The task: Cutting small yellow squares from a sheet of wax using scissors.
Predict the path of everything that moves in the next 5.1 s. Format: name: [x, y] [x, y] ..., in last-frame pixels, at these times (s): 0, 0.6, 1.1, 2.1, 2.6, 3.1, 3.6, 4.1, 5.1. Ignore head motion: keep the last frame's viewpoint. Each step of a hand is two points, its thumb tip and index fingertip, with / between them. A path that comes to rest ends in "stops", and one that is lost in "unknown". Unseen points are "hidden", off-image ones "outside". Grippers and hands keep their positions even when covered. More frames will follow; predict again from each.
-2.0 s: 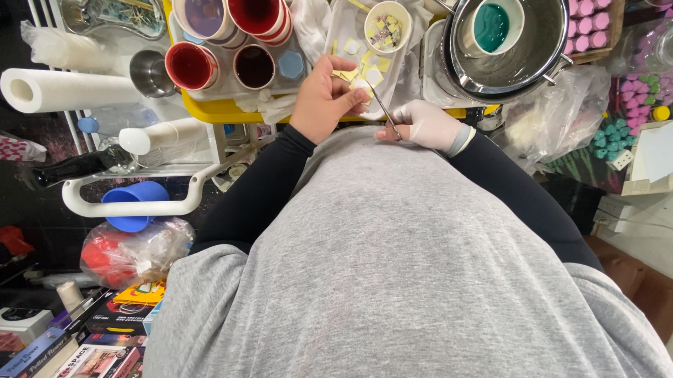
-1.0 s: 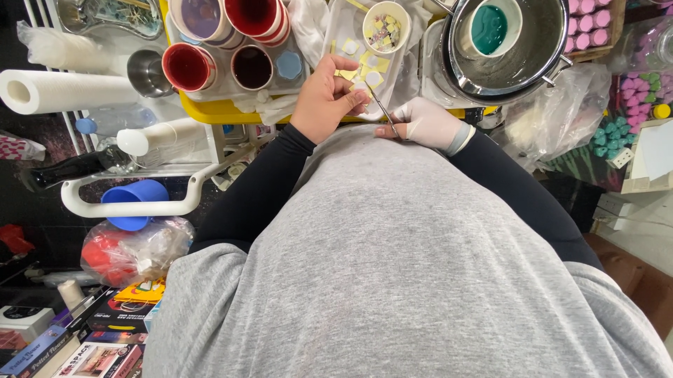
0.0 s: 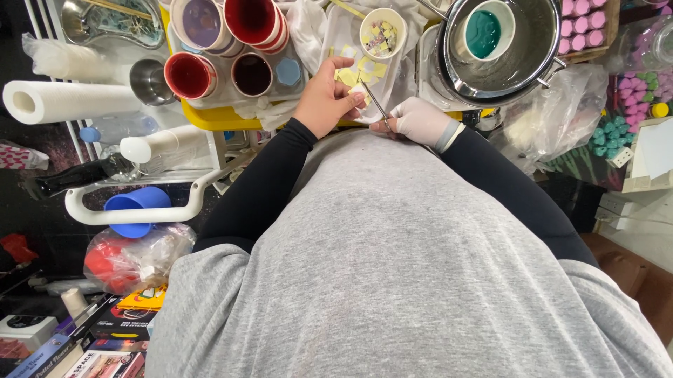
small metal scissors: [377, 105] [404, 109] [428, 98] [410, 158] stops
pale yellow wax sheet piece: [359, 92] [366, 87] [392, 101] [415, 107] [412, 122] [414, 123] [415, 122] [413, 121] [405, 131]
left hand: [361, 94]/[352, 65] [361, 91]/[368, 75] [384, 107]/[393, 90] [400, 107]/[398, 113] [399, 123]/[399, 128] [400, 126]/[400, 128] [402, 123]/[401, 126] [400, 123]/[399, 126] [394, 136]/[392, 138]
right hand: [371, 129]/[395, 141] [386, 127]/[393, 135] [402, 109]/[409, 110] [393, 189]/[408, 185] [395, 188]/[410, 183] [395, 188]/[411, 184] [395, 186]/[410, 183] [392, 183]/[409, 186] [391, 188]/[405, 187]

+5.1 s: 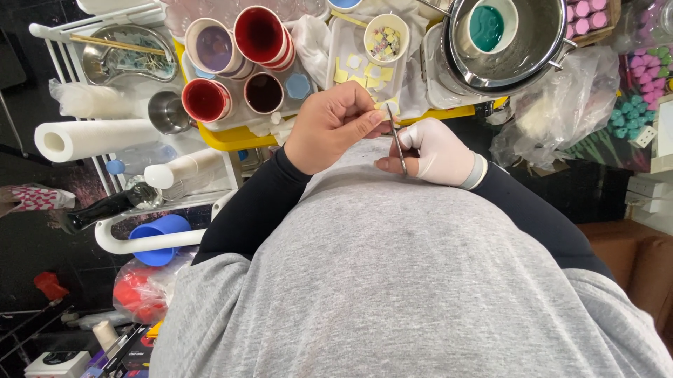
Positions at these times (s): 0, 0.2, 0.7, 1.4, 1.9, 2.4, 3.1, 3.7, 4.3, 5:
small metal scissors: [396, 139] [396, 137] [390, 140] [381, 142] [418, 92] [407, 86] [400, 87] [374, 126] [373, 124] [370, 111]
pale yellow wax sheet piece: [386, 109] [384, 108] [368, 113] [358, 123] [355, 103] [353, 106] [355, 111] [351, 87] [357, 93] [358, 76]
left hand: [375, 116]/[374, 118] [373, 114]/[373, 115] [365, 128]/[364, 99] [362, 136]/[368, 119] [352, 123]/[361, 94] [341, 105]/[348, 78] [347, 106]/[350, 113] [340, 90]/[346, 94] [347, 97]/[350, 98] [351, 80]/[350, 86]
right hand: [382, 170]/[397, 169] [382, 166]/[395, 168] [387, 170]/[413, 176] [381, 170]/[415, 177] [389, 116]/[385, 118] [378, 108]/[379, 110] [369, 106]/[375, 113] [364, 158]/[377, 159] [362, 158]/[378, 160] [357, 139]/[376, 152]

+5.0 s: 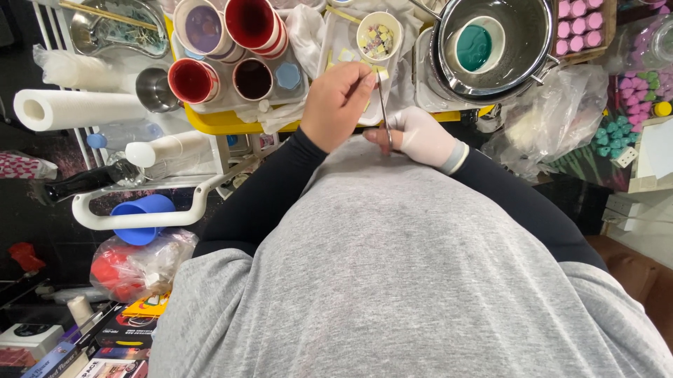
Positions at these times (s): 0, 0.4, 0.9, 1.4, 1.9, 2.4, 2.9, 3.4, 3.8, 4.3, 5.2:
small metal scissors: [384, 111] [387, 76] [388, 66] [395, 89] [378, 106] [375, 114] [379, 114] [380, 109] [379, 107] [380, 101] [380, 77]
pale yellow wax sheet piece: [379, 75] [383, 42] [383, 37] hidden hidden hidden hidden hidden hidden hidden hidden
narrow yellow wax strip: hidden hidden hidden hidden [343, 74] [346, 69] [371, 78] [373, 75] [375, 75] [375, 71] [376, 51]
left hand: [371, 78]/[368, 83] [381, 45]/[378, 52] [381, 38]/[376, 48] [368, 22]/[367, 33] [342, 80]/[338, 45] [339, 74]/[343, 59] [357, 78]/[337, 47] [360, 75]/[337, 46] [361, 75]/[338, 53] [362, 71]/[339, 52] [369, 48]/[348, 27]
right hand: [368, 138]/[385, 152] [374, 94]/[390, 114] [375, 87]/[380, 93] [382, 102]/[401, 116] [366, 133]/[389, 148] [363, 140]/[386, 153] [365, 139]/[380, 146] [364, 134]/[380, 145] [364, 134]/[375, 143] [364, 124]/[384, 142] [366, 98]/[390, 112]

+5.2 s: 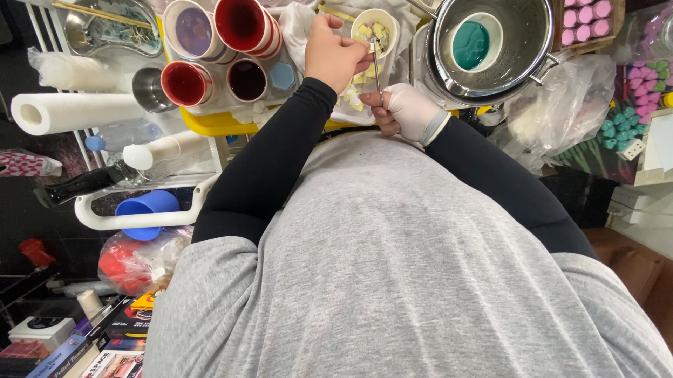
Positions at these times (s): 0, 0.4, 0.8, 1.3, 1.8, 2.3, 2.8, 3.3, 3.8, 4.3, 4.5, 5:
small metal scissors: [376, 73] [392, 95] [393, 100] [388, 101] [383, 98] [379, 101] stops
pale yellow wax sheet piece: hidden hidden hidden hidden [334, 67] [346, 65] [367, 68] [373, 70] stops
left hand: [365, 43]/[343, 23] [367, 31]/[366, 19] [357, 64]/[343, 60] [350, 72]/[339, 55] [335, 63]/[333, 63] [342, 66]/[343, 67] [354, 69]/[360, 74] [361, 73]/[365, 80] [361, 74]/[367, 79] stops
right hand: [362, 95]/[387, 109] [379, 113]/[397, 132] [378, 125]/[401, 141] [374, 128]/[401, 147] [370, 124]/[394, 142] [366, 128]/[390, 144] [365, 136]/[375, 143] [366, 136]/[379, 144] [366, 135]/[380, 144] [365, 134]/[381, 144] [365, 132]/[384, 145] [366, 131]/[390, 145]

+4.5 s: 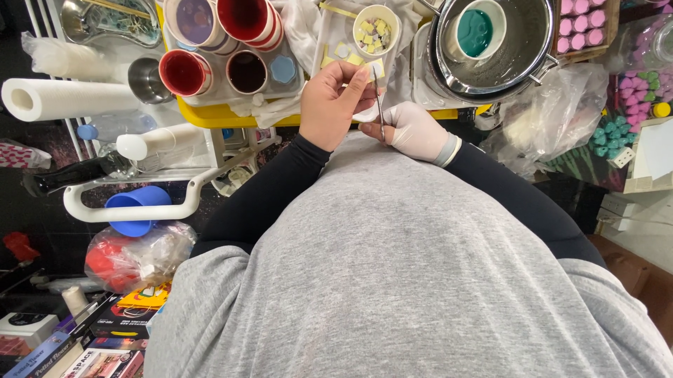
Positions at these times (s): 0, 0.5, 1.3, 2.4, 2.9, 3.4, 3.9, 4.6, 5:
small metal scissors: [379, 104] [379, 103] [374, 111] [395, 85] [395, 88] [384, 106] stops
pale yellow wax sheet piece: [374, 69] [375, 71] [366, 88] [369, 90] [364, 95] [355, 58] [372, 63] [376, 68] [377, 67]
left hand: [362, 72]/[366, 79] [365, 73]/[367, 81] [367, 77]/[349, 38] [359, 88]/[367, 79] [353, 86]/[358, 98] [356, 63]/[355, 73] [365, 63]/[362, 74] [371, 70]/[366, 79] [372, 70]/[367, 80]
right hand: [363, 130]/[381, 143] [363, 129]/[387, 144] [362, 133]/[379, 143] [374, 95]/[373, 95] [377, 100]/[376, 99] [368, 133]/[381, 144] [365, 135]/[376, 144] [364, 132]/[369, 138] [365, 130]/[367, 137]

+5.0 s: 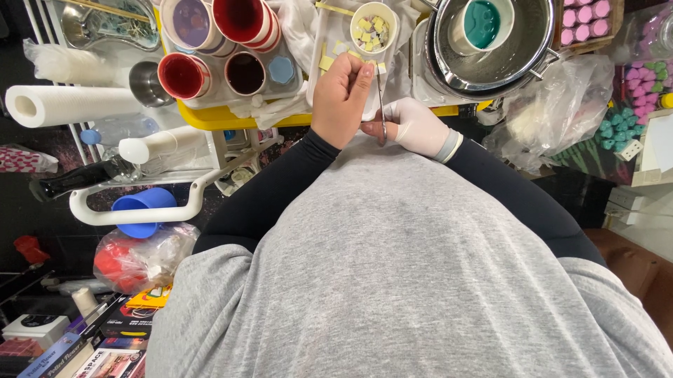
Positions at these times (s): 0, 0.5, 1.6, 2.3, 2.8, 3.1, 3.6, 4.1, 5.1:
small metal scissors: [381, 102] [380, 102] [380, 98] [386, 74] [389, 81] [386, 79] [377, 100] stops
pale yellow wax sheet piece: [375, 66] [375, 67] [376, 63] [382, 40] hidden hidden hidden hidden hidden
left hand: [371, 69]/[366, 79] [371, 69]/[366, 80] [370, 64]/[364, 74] [380, 39]/[370, 50] [370, 25]/[365, 31] [349, 31]/[360, 26] [342, 80]/[334, 70] [348, 70]/[330, 24] [358, 78]/[337, 16]
right hand: [365, 129]/[367, 136] [363, 130]/[368, 137] [364, 122]/[384, 139] [369, 94]/[392, 114] [376, 102]/[395, 120] [373, 105]/[393, 125] [365, 127]/[386, 142] stops

